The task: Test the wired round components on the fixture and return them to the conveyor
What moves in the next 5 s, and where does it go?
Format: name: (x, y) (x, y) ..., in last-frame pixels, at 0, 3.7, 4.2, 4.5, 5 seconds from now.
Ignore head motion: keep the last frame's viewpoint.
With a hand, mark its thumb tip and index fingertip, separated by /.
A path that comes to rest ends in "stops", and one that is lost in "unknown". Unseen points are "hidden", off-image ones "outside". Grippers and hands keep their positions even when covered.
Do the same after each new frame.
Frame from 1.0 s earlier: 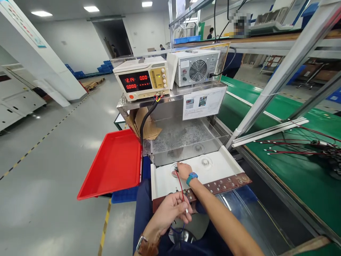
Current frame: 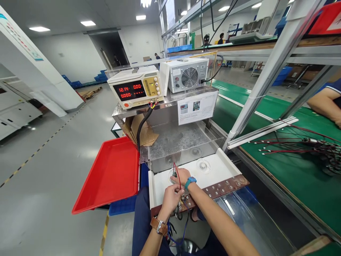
left hand: (183, 190)/(184, 191) (183, 230)/(191, 243) (182, 195)/(183, 194) (182, 190)/(184, 190) (182, 191)/(183, 191)

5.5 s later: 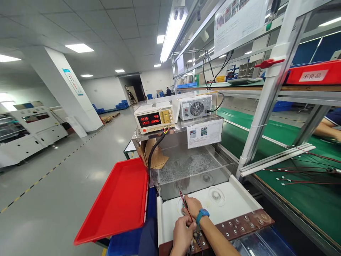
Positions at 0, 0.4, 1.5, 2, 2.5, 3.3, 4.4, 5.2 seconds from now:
round component with red-black wire: (185, 204) (199, 191) hidden hidden hidden hidden hidden hidden
round component with red-black wire: hidden hidden hidden hidden outside (182, 204) (186, 203) (186, 206)
left hand: (195, 224)/(196, 227) (196, 217)/(193, 216) unknown
right hand: (186, 209)/(185, 201) (197, 192)/(200, 190) outside unknown

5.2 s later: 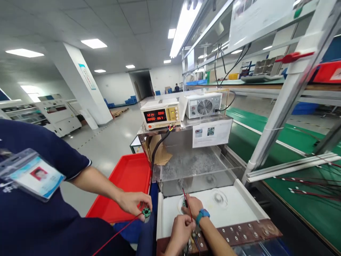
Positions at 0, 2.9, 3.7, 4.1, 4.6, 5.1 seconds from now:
round component with red-black wire: (147, 212) (187, 203) (186, 203) (186, 202) stops
left hand: (192, 223)/(194, 227) outside (196, 255)/outside (195, 216)/(194, 219) (195, 218)/(194, 222) (193, 219)/(193, 222)
right hand: (184, 206)/(185, 198) outside (183, 224)/(182, 233) (201, 205)/(201, 212) stops

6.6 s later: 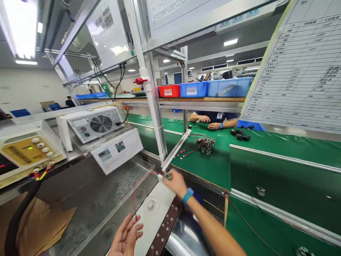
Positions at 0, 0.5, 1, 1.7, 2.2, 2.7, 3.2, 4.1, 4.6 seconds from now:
round component with red-black wire: (260, 191) (260, 191) (241, 181) outside outside outside outside outside outside
right hand: (165, 179)/(168, 178) (230, 162)/(228, 158) (240, 185)/(234, 177) outside outside outside outside/(118, 255) stops

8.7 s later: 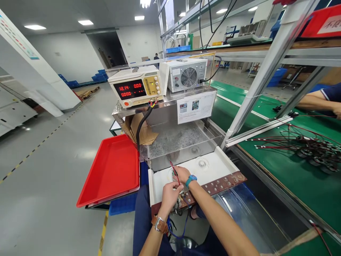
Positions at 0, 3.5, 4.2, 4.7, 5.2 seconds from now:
left hand: (182, 186)/(183, 188) (190, 210)/(195, 215) (175, 218)/(182, 227) (176, 216)/(185, 228) (174, 190)/(177, 191)
right hand: (175, 176)/(174, 171) (171, 179)/(172, 172) (172, 164)/(180, 170) (174, 164)/(178, 172) (174, 178)/(173, 173)

